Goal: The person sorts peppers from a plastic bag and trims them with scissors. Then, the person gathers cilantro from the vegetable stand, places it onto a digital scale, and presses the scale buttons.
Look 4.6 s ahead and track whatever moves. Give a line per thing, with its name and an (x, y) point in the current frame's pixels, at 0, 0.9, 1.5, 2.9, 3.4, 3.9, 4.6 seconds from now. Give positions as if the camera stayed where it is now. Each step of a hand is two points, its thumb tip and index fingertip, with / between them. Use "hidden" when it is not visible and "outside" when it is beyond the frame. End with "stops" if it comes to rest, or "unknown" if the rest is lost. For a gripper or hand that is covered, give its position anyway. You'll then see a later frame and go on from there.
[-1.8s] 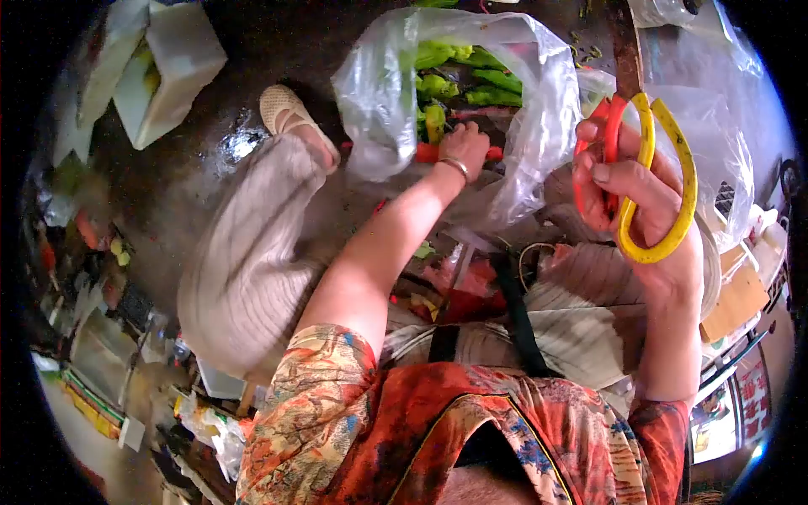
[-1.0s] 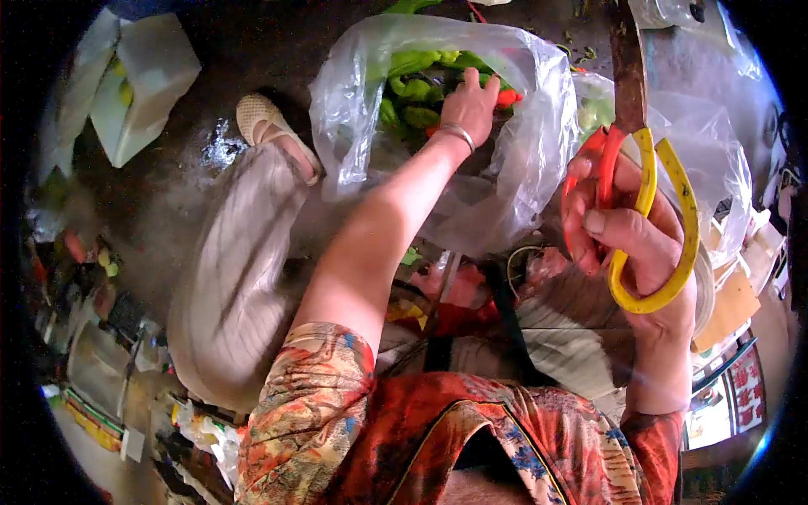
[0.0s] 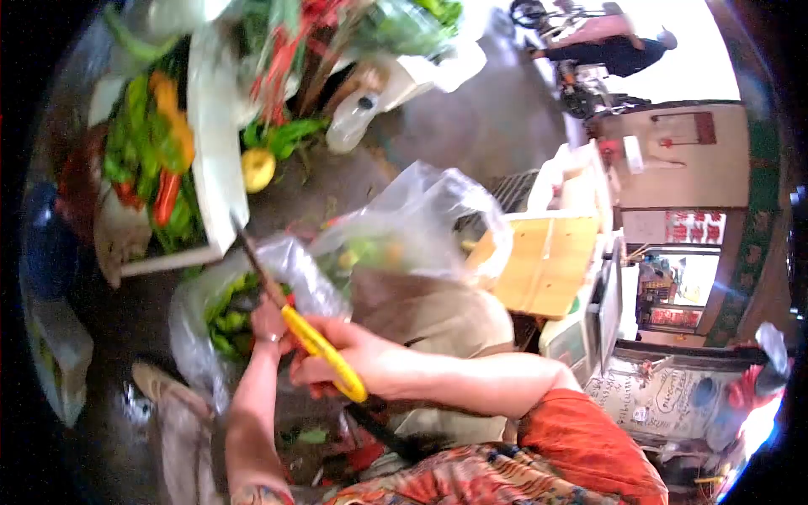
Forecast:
scissors with red and yellow handles: (293, 318) (342, 336) (260, 403) (244, 423) (259, 436) (274, 400) (264, 399)
bunch of green and red peppers: (274, 326) (239, 399) (221, 478) (143, 430) (171, 433) (114, 447) (206, 442)
long green pepper: hidden (269, 416) (267, 493) (205, 444) (222, 451) (227, 447) hidden
left hand: (287, 302)/(276, 295) (236, 398)/(201, 366) (225, 491)/(195, 433) (112, 428)/(97, 388) (160, 424)/(131, 394) (98, 441)/(81, 418) (208, 454)/(187, 420)
right hand: (297, 373)/(285, 350) (328, 400)/(312, 367) (264, 447)/(242, 408) (279, 473)/(229, 427) (258, 479)/(234, 433) (287, 448)/(260, 404) (253, 446)/(240, 400)

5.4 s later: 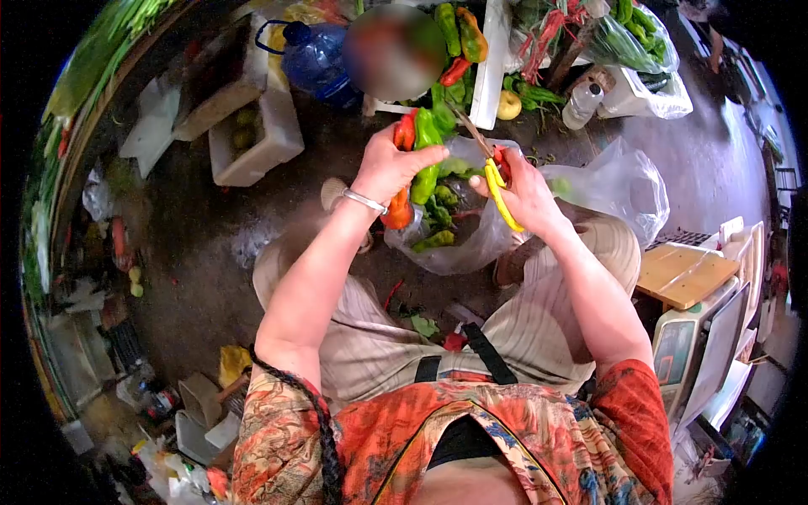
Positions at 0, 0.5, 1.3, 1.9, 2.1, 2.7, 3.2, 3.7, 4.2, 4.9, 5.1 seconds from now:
scissors with red and yellow handles: (490, 162) (485, 201) (468, 189) (458, 178) (460, 181) (479, 200) (507, 153) (522, 141) (517, 133) (482, 151) (482, 152)
bunch of green and red peppers: (420, 158) (409, 192) (333, 103) (378, 105) (382, 107) (394, 107) (440, 132) (360, 129) (423, 135) (395, 122) (396, 91)
left hand: (445, 149)/(438, 128) (434, 187)/(431, 178) (299, 76)/(310, 76) (344, 82)/(358, 81) (356, 83)/(371, 83) (356, 76)/(385, 71) (429, 108)/(430, 96) (308, 90)/(318, 90) (424, 122)/(426, 104) (395, 106)/(392, 97) (395, 76)/(391, 70)
right hand: (474, 183)/(497, 156) (478, 206)/(496, 202) (457, 189)/(461, 211) (451, 173)/(448, 204) (456, 176)/(458, 212) (474, 170)/(456, 222) (477, 170)/(472, 162) (493, 167)/(485, 146) (481, 161)/(487, 135) (475, 168)/(474, 166) (488, 161)/(483, 156)

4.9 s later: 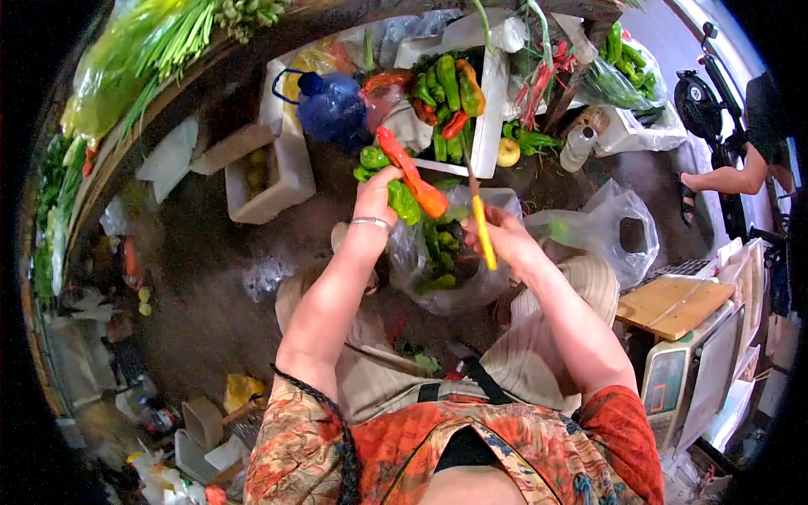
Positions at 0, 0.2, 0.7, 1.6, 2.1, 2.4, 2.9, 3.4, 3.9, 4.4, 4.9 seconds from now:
scissors with red and yellow handles: (477, 205) (479, 203) (488, 197) (518, 201) (532, 186) (418, 31) outside stops
bunch of green and red peppers: (399, 179) (400, 149) (441, 55) hidden hidden hidden hidden hidden hidden hidden hidden
yellow plastic bag of greens: (111, 78) (111, 78) (111, 78) (111, 78) (111, 78) (111, 78) (111, 78) (111, 78) (108, 89) (106, 98) (117, 93)
left hand: (398, 165)/(396, 156) (399, 135)/(395, 129) (457, 60)/(428, 33) (386, 236)/(380, 207) (368, 228)/(368, 209) (374, 221)/(376, 203) (374, 226)/(379, 205) (352, 219)/(355, 200) (340, 215)/(342, 197) (334, 215)/(337, 199) (162, 214)/(151, 200)
right hand: (468, 223)/(469, 220) (480, 216)/(477, 211) (493, 207)/(484, 204) (515, 230)/(512, 205) (541, 228)/(551, 170) (429, 54)/(490, 58) outside unknown

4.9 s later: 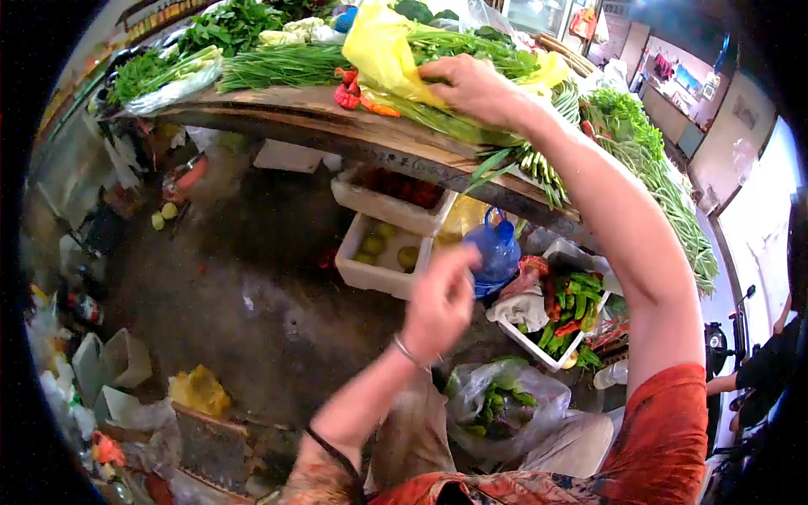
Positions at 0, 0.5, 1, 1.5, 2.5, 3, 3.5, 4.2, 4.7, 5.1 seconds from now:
yellow plastic bag of greens: (429, 86) (435, 91) (432, 92) (443, 94) (440, 98) (455, 89) (466, 88) (465, 81) stops
bunch of cilantro: hidden hidden (462, 55) (466, 53) (458, 58) (507, 29) (594, 12) hidden outside outside
left hand: (468, 278)/(475, 260) (363, 116)/(383, 92) (367, 114)/(374, 94) (365, 116)/(373, 96) (370, 116)/(374, 94) (363, 116)/(374, 98) (366, 115)/(375, 97) (460, 227)/(491, 199) (534, 413)/(555, 406) (521, 403)/(535, 398)
right hand: (431, 85)/(424, 71) (447, 103)/(439, 98) (404, 76)/(395, 51) (417, 79)/(405, 57) (450, 69)/(456, 51) outside outside unknown

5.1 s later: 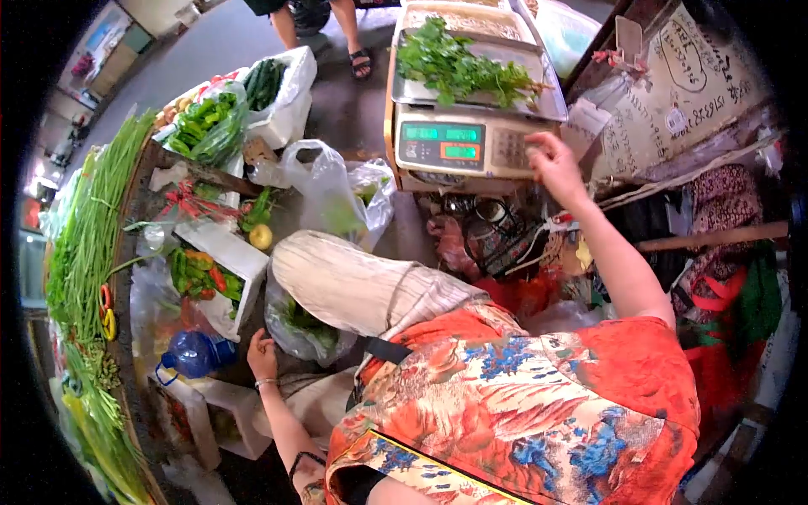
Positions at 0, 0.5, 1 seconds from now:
right hand: (530, 151)/(527, 141) (509, 187)/(505, 159) (484, 202)/(480, 189)

